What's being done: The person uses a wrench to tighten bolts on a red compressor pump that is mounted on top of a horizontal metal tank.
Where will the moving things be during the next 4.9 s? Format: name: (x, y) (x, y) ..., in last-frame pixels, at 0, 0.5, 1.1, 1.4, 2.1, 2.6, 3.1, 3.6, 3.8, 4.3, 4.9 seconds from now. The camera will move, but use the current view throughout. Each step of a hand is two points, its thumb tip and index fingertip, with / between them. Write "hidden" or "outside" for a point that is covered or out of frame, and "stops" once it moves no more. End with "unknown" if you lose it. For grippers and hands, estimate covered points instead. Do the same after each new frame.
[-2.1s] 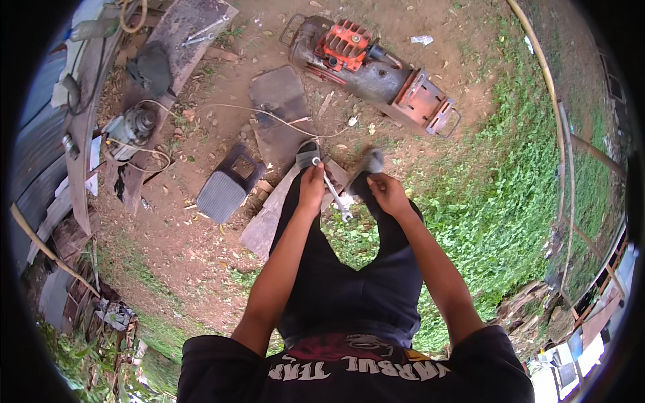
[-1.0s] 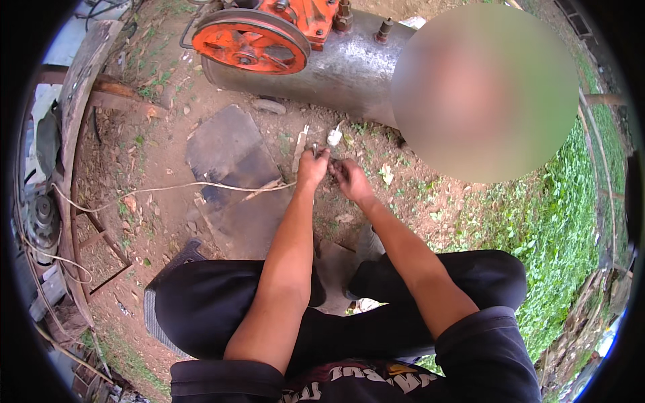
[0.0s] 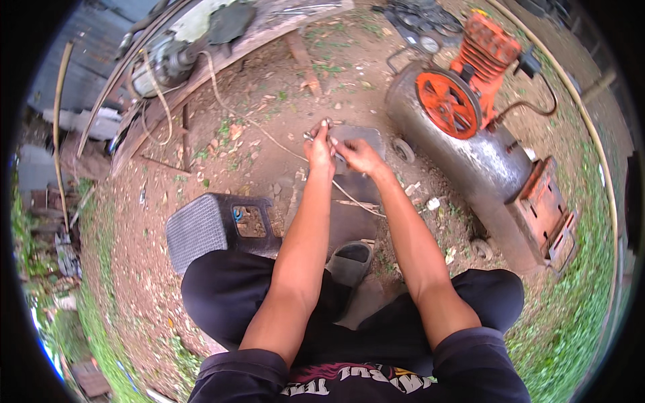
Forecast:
silver combination wrench: (336, 150) (353, 98) (346, 121) (334, 115) (455, 181) (485, 152) (469, 150) (505, 139) (496, 153) (462, 156) (498, 148)
small metal bolts: (328, 123) (263, 26) (270, 24) (264, 30) hidden hidden hidden hidden hidden hidden hidden
left hand: (323, 120)/(327, 122) (267, 25)/(261, 26) (274, 22)/(270, 21) (268, 28)/(265, 25) (432, 26)/(432, 23) (458, 81)/(454, 63) stops
right hand: (332, 142)/(337, 156) (348, 100)/(351, 104) (342, 129)/(343, 130) (332, 122)/(332, 125) (468, 194)/(468, 190) (486, 161)/(488, 152) (468, 163)/(472, 143) (508, 147)/(507, 138) (496, 158)/(496, 151) (462, 149)/(454, 151) (497, 151)/(501, 161)

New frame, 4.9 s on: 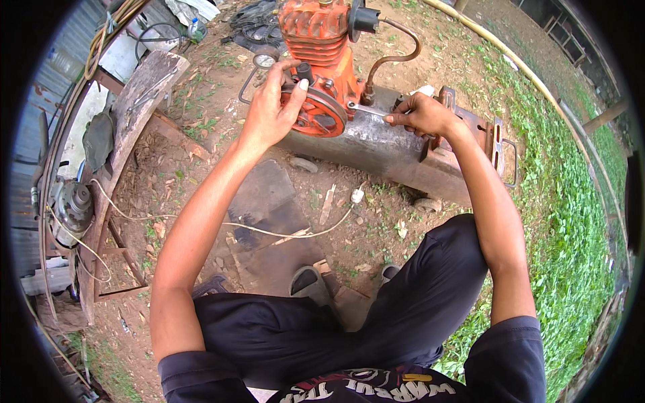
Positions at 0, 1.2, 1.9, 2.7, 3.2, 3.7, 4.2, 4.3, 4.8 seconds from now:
silver combination wrench: (386, 116) (384, 127) (382, 118) (385, 111) (386, 112) (387, 110) (390, 123) (367, 133) (393, 113)
right hand: (386, 119)/(397, 125) (380, 129)/(386, 145) (382, 119)/(391, 138) (384, 112)/(402, 123) (382, 113)/(404, 127) (382, 109)/(409, 116) (390, 116)/(405, 132) (368, 144)/(376, 150) (403, 121)/(394, 108)

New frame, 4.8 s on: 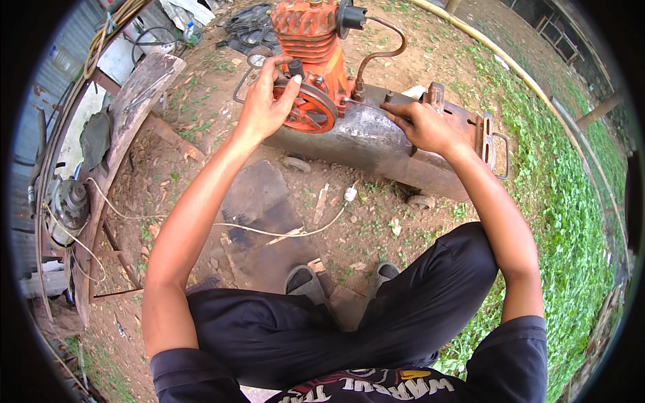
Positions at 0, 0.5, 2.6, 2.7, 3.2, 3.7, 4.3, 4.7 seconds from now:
silver combination wrench: (382, 109) (378, 101) (382, 102) (379, 104) (355, 135) (381, 107) (379, 110) (353, 136)
right hand: (392, 115)/(383, 104) (409, 109)/(380, 98) (397, 107)/(388, 99) (395, 109)/(389, 102) (362, 153)/(362, 133) (396, 112)/(389, 105) (395, 115)/(386, 109) (357, 153)/(359, 139)

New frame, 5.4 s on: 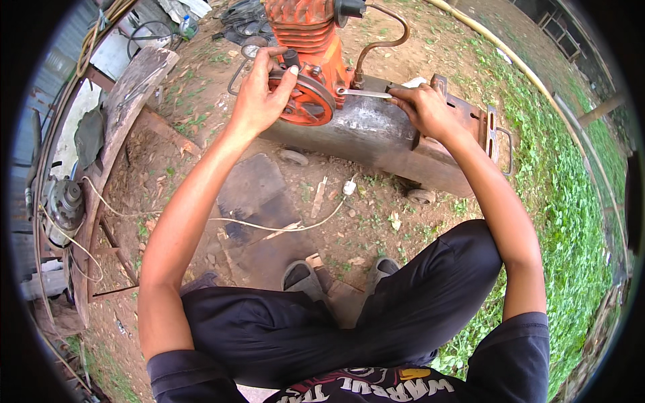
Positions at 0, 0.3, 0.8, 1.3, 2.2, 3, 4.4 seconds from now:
silver combination wrench: (381, 96) (377, 101) (351, 130) (354, 126) (372, 105) stops
right hand: (395, 101)/(394, 95) (392, 107)/(390, 103) (356, 151)/(357, 148) (345, 115)/(341, 119) (382, 121)/(357, 99) (381, 111)/(370, 101) (382, 106)/(373, 96)

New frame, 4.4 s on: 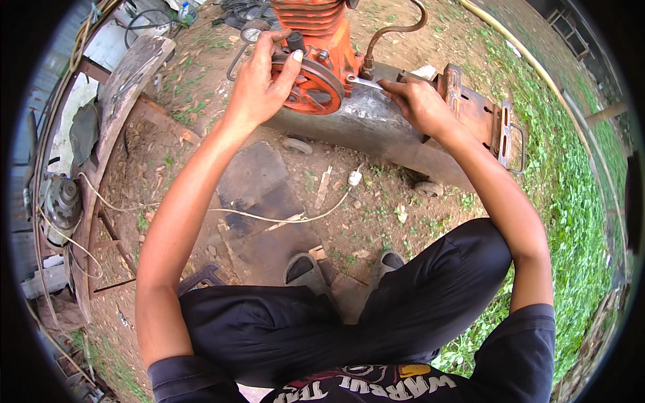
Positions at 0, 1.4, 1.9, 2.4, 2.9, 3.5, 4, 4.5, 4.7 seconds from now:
silver combination wrench: (385, 89) (385, 88) (381, 96) (397, 95) (390, 100) (388, 98) (392, 99) (385, 91) (371, 106)
left hand: (299, 55)/(290, 36) (301, 54)/(291, 36) (305, 63)/(288, 37) (299, 48)/(290, 39) (275, 45)/(282, 63) (276, 29)/(266, 31) (343, 11)/outside stops
right hand: (394, 95)/(384, 84) (396, 94)/(379, 83) (392, 103)/(385, 98) (388, 96)/(387, 86) (387, 104)/(386, 92) (388, 105)/(387, 98) (390, 106)/(391, 97) (386, 97)/(381, 89) (373, 115)/(369, 102)

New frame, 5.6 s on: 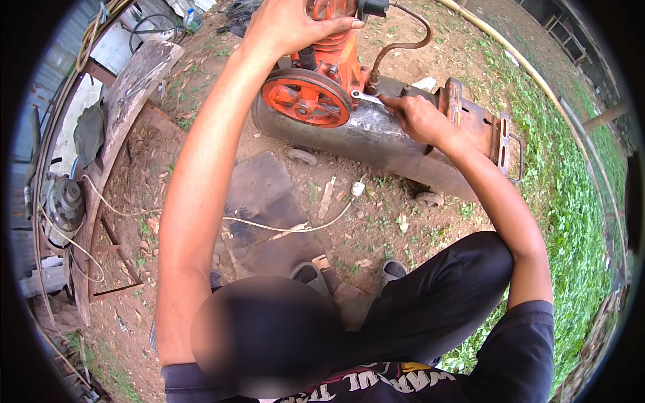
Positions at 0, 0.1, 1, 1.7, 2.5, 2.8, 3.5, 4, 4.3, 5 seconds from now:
silver combination wrench: (386, 104) (382, 109) (385, 102) (399, 97) (388, 101) (387, 101) (389, 100) (388, 101) (386, 102) (357, 128)
right hand: (395, 110)/(383, 101) (391, 118)/(381, 108) (395, 110)/(384, 99) (401, 105)/(396, 91) (396, 107)/(384, 95) (396, 108)/(384, 96) (390, 106)/(387, 94) (394, 106)/(387, 97) (394, 105)/(386, 98) (352, 135)/(356, 119)

